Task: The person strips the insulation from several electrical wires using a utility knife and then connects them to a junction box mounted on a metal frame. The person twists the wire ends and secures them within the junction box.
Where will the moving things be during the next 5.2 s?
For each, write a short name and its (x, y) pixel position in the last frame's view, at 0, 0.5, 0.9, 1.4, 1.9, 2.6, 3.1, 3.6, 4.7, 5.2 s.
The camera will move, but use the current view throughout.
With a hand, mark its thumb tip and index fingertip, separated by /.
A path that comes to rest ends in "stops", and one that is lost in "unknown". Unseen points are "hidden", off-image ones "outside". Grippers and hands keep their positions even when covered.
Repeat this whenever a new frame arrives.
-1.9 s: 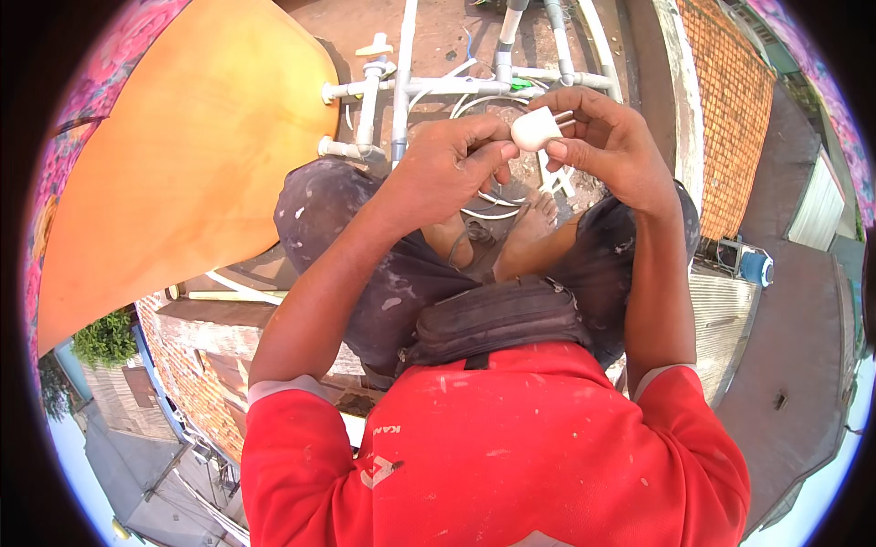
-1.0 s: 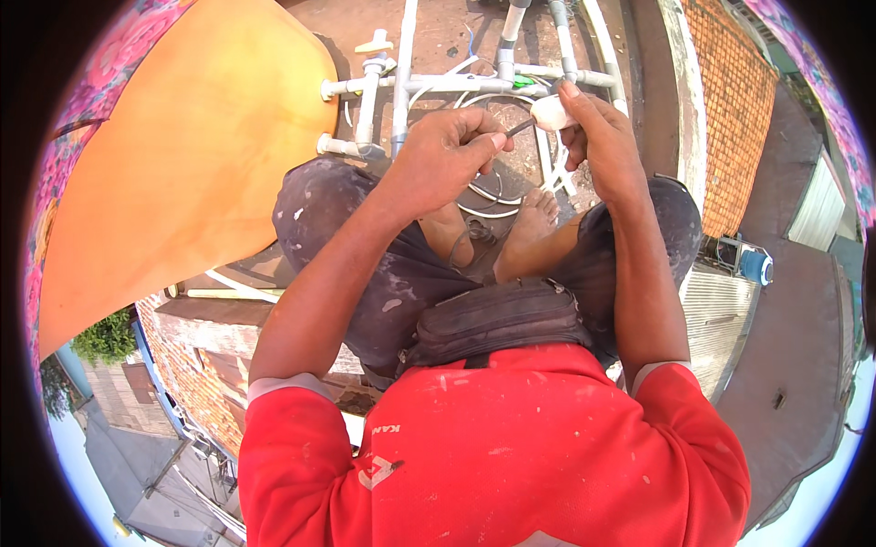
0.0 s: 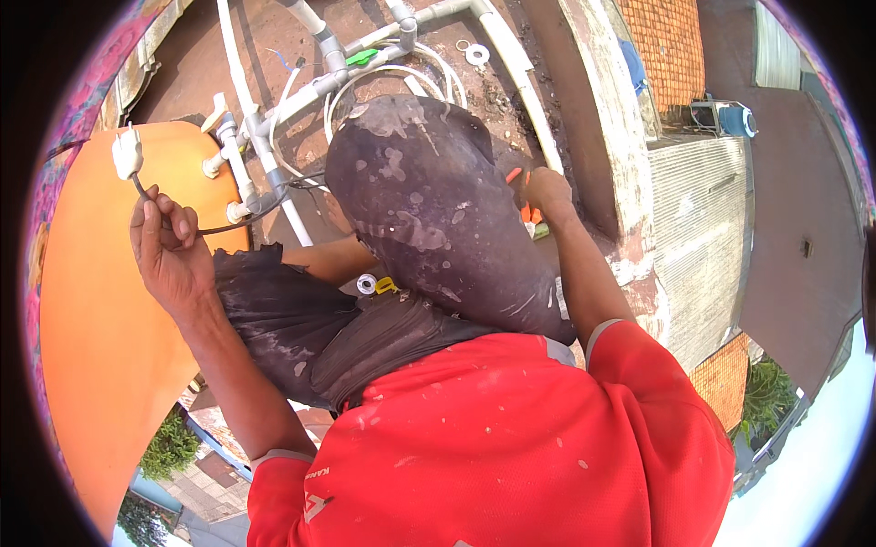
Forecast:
white electrical plug: (127, 153) (233, 122) (237, 102) (251, 111) (193, 157) (167, 150) (179, 133) (201, 124) hidden (206, 187)
short black cable piece: (141, 190) (232, 154) (234, 141) (272, 140) (250, 151) (225, 145) (248, 125) (260, 129) (300, 175) (291, 165)
long black cable: (260, 212) (290, 219) (294, 208) (315, 194) (307, 241) (290, 205) (341, 210) (302, 178) (333, 259) (324, 263)
red-handled scissors: (521, 191) (533, 188) (533, 145) hidden hidden (543, 95) (262, 121) (354, 143) (349, 163) (342, 137)
left hand: (146, 207)/(154, 185) (226, 173)/(239, 168) (231, 157)/(244, 154) (266, 156)/(279, 151) (250, 167)/(258, 163) (228, 163)/(236, 160) (254, 140)/(269, 130) (257, 146)/(269, 144) (295, 182)/(310, 179) (284, 179)/(303, 162)
right hand: (522, 191)/(535, 188) (532, 207)/(542, 203) (525, 169)/(547, 156) (502, 205)/(512, 183) (486, 196)/(491, 179) (544, 101)/(535, 90) (260, 181)/(254, 130) (355, 180)/(366, 161) (340, 201)/(343, 188) (299, 185)/(305, 158)

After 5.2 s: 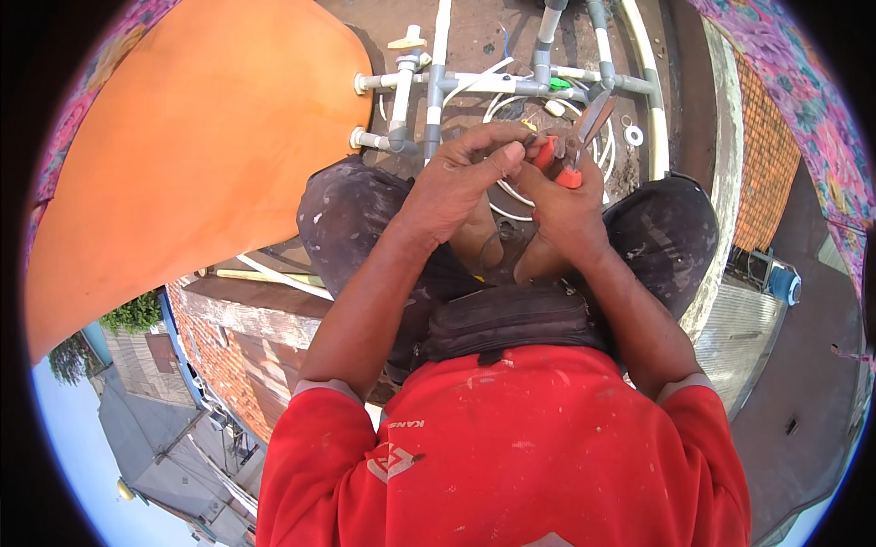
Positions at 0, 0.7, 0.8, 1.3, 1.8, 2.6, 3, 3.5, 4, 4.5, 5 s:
short black cable piece: (507, 137) (503, 118) (504, 119) (521, 139) (507, 160) (545, 130) (504, 102) (473, 83) (484, 90) (584, 125) (668, 238)
long black cable: (493, 235) (501, 207) (497, 209) (495, 225) (500, 225) (538, 152) (554, 121) stops
red-handled scissors: (575, 150) (546, 175) (541, 176) (536, 187) (533, 200) (604, 132) (615, 112) hidden hidden hidden hidden
orange utility knife: (528, 149) (528, 149) (528, 149) (528, 149) (528, 149) (528, 149) (528, 149) (528, 149) (522, 148) (598, 191) (732, 303)
left hand: (514, 147)/(532, 145) (490, 133)/(499, 146) (496, 135)/(504, 148) (499, 151)/(508, 132) (485, 172)/(532, 135) (549, 174)/(534, 163) (492, 109)/(507, 103) (456, 93)/(462, 98) (471, 92)/(468, 98) (567, 127)/(562, 124) (653, 224)/(658, 219)
right hand: (516, 160)/(529, 142) (540, 199)/(556, 185) (534, 201)/(548, 188) (532, 218)/(535, 202) (522, 231)/(525, 224) (548, 142)/(562, 132) (578, 128)/(593, 119) (644, 191)/(650, 186) (534, 159)/(522, 154) (565, 136)/(560, 133) (687, 288)/(695, 282)

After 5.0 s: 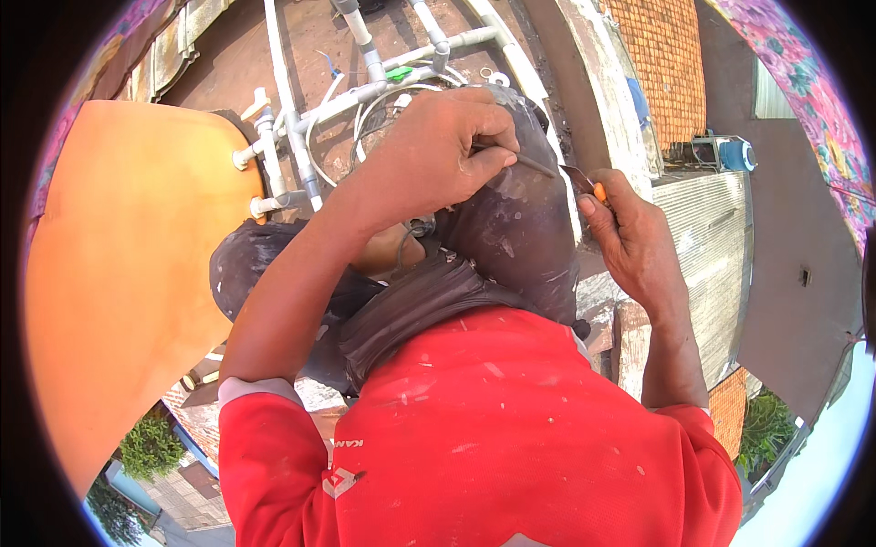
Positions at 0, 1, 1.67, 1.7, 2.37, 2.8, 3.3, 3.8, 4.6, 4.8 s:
short black cable piece: (527, 161) (502, 161) (625, 107) (626, 115) (593, 136) stops
orange utility knife: (594, 190) (491, 182) (655, 109) (660, 120) (617, 107) hidden hidden hidden hidden hidden
left hand: (502, 156)/(505, 149) (484, 157)/(488, 142) (616, 93)/(618, 89) (620, 95)/(622, 92) (593, 125)/(594, 121) stops
right hand: (586, 201)/(595, 190) (537, 191)/(541, 187) (647, 136)/(652, 142) (651, 140)/(656, 146) (603, 137)/(605, 141) (605, 138)/(605, 142) (604, 138)/(606, 141) (607, 148)/(608, 149) (610, 156)/(613, 160) (611, 152)/(613, 157)

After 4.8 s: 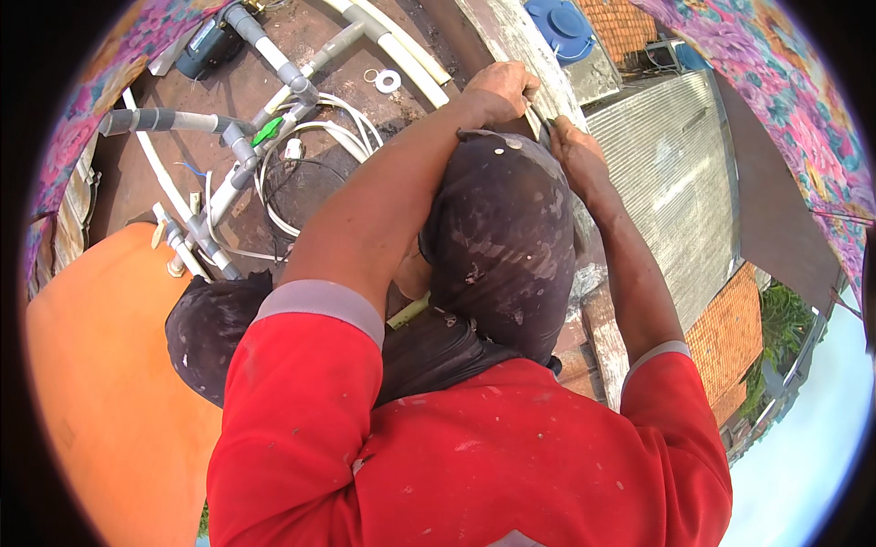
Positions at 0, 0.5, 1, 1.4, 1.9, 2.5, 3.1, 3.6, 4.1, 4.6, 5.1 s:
short black cable piece: (534, 112) (533, 111) (534, 112) (534, 111) (534, 113) (536, 114) (535, 115) (537, 56) (514, 55) (368, 200) (331, 296)
orange utility knife: hidden hidden hidden hidden hidden hidden hidden (583, 108) (611, 132) (483, 239) (408, 315)
left hand: (522, 99)/(524, 98) (522, 98)/(523, 96) (525, 99)/(525, 98) (523, 99)/(524, 96) (524, 99)/(523, 97) (524, 98)/(524, 96) (524, 100)/(524, 97) (526, 66)/(517, 69) (477, 84)/(496, 105) (354, 220)/(358, 200) (307, 295)/(321, 291)
right hand: (554, 130)/(559, 133) (552, 129)/(555, 129) (553, 133)/(555, 132) (554, 138)/(557, 138) (555, 143)/(557, 146) (556, 149)/(558, 147) (556, 151)/(561, 150) (550, 52)/(550, 71) (551, 58)/(529, 56) (391, 203)/(404, 206) (338, 301)/(351, 313)

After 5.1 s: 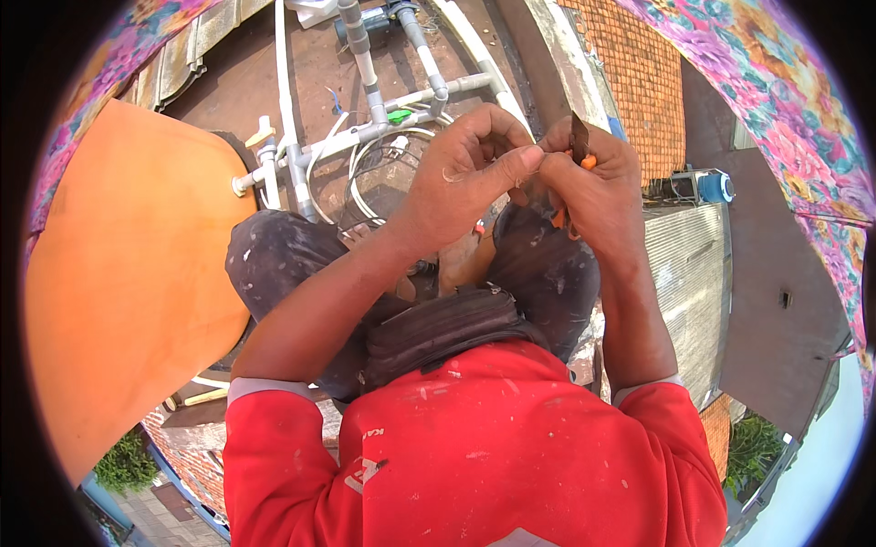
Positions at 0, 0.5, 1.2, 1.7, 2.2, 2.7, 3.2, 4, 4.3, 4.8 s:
short black cable piece: (539, 153) (518, 157) (508, 158) (505, 150) (511, 137) (506, 144) (520, 148) (535, 144) (509, 148) (510, 161)
orange utility knife: (578, 171) (562, 178) (542, 201) (542, 203) (537, 186) (541, 192) (558, 176) (577, 174) (558, 185) (551, 204)
left hand: (530, 145)/(528, 153) (512, 129)/(521, 146) (504, 128)/(505, 128) (502, 129)/(509, 149) (509, 147)/(504, 143) (497, 146)/(497, 147) (507, 139)/(514, 161) (522, 155)/(525, 171) (499, 133)/(504, 147) (506, 142)/(511, 158)
right hand: (541, 157)/(543, 167) (526, 169)/(528, 172) (523, 149)/(514, 150) (530, 148)/(517, 145) (524, 140)/(523, 144) (518, 146)/(513, 151) (533, 138)/(530, 141) (567, 119)/(555, 120) (560, 205)/(523, 128) (538, 177)/(516, 131)

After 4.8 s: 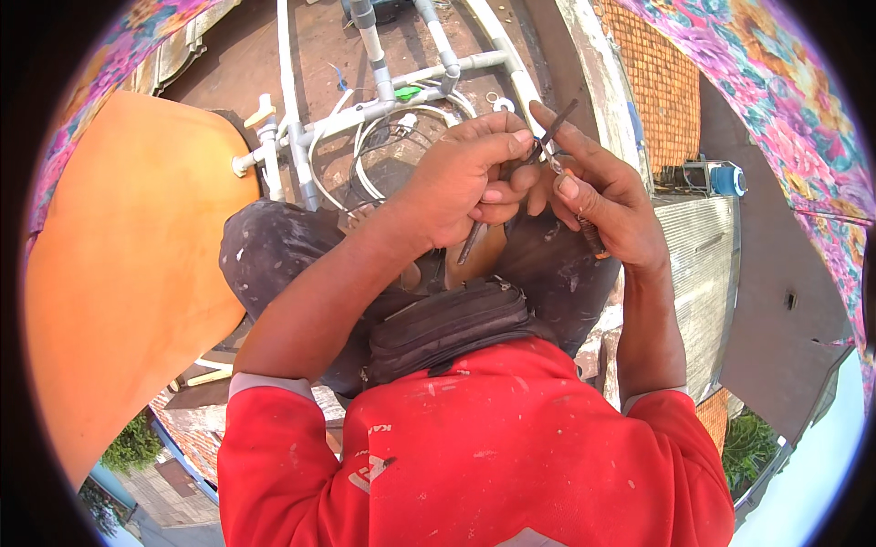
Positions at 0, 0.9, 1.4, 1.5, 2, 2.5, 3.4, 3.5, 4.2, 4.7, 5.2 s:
short black cable piece: (531, 152) (522, 176) (437, 120) (443, 126) (528, 110) (608, 149) (613, 190) (612, 190) (611, 185) (605, 183) (603, 184)
orange utility knife: (575, 202) (564, 175) (665, 157) (629, 161) (631, 138) (645, 172) (640, 198) (649, 227) (625, 187) (631, 217) (611, 191)
left hand: (527, 130)/(532, 148) (526, 134)/(537, 152) (418, 45)/(439, 72) (412, 47)/(435, 75) (469, 72)/(443, 108) (587, 125)/(594, 106) (603, 171)/(607, 173) stops
right hand: (563, 173)/(538, 118) (562, 169)/(553, 117) (649, 117)/(649, 87) (608, 125)/(622, 95) (589, 125)/(593, 122) (627, 166)/(633, 168) (634, 194)/(637, 202) (638, 190)/(638, 196) (620, 190)/(618, 193) (614, 195)/(615, 194) (615, 197)/(616, 198)

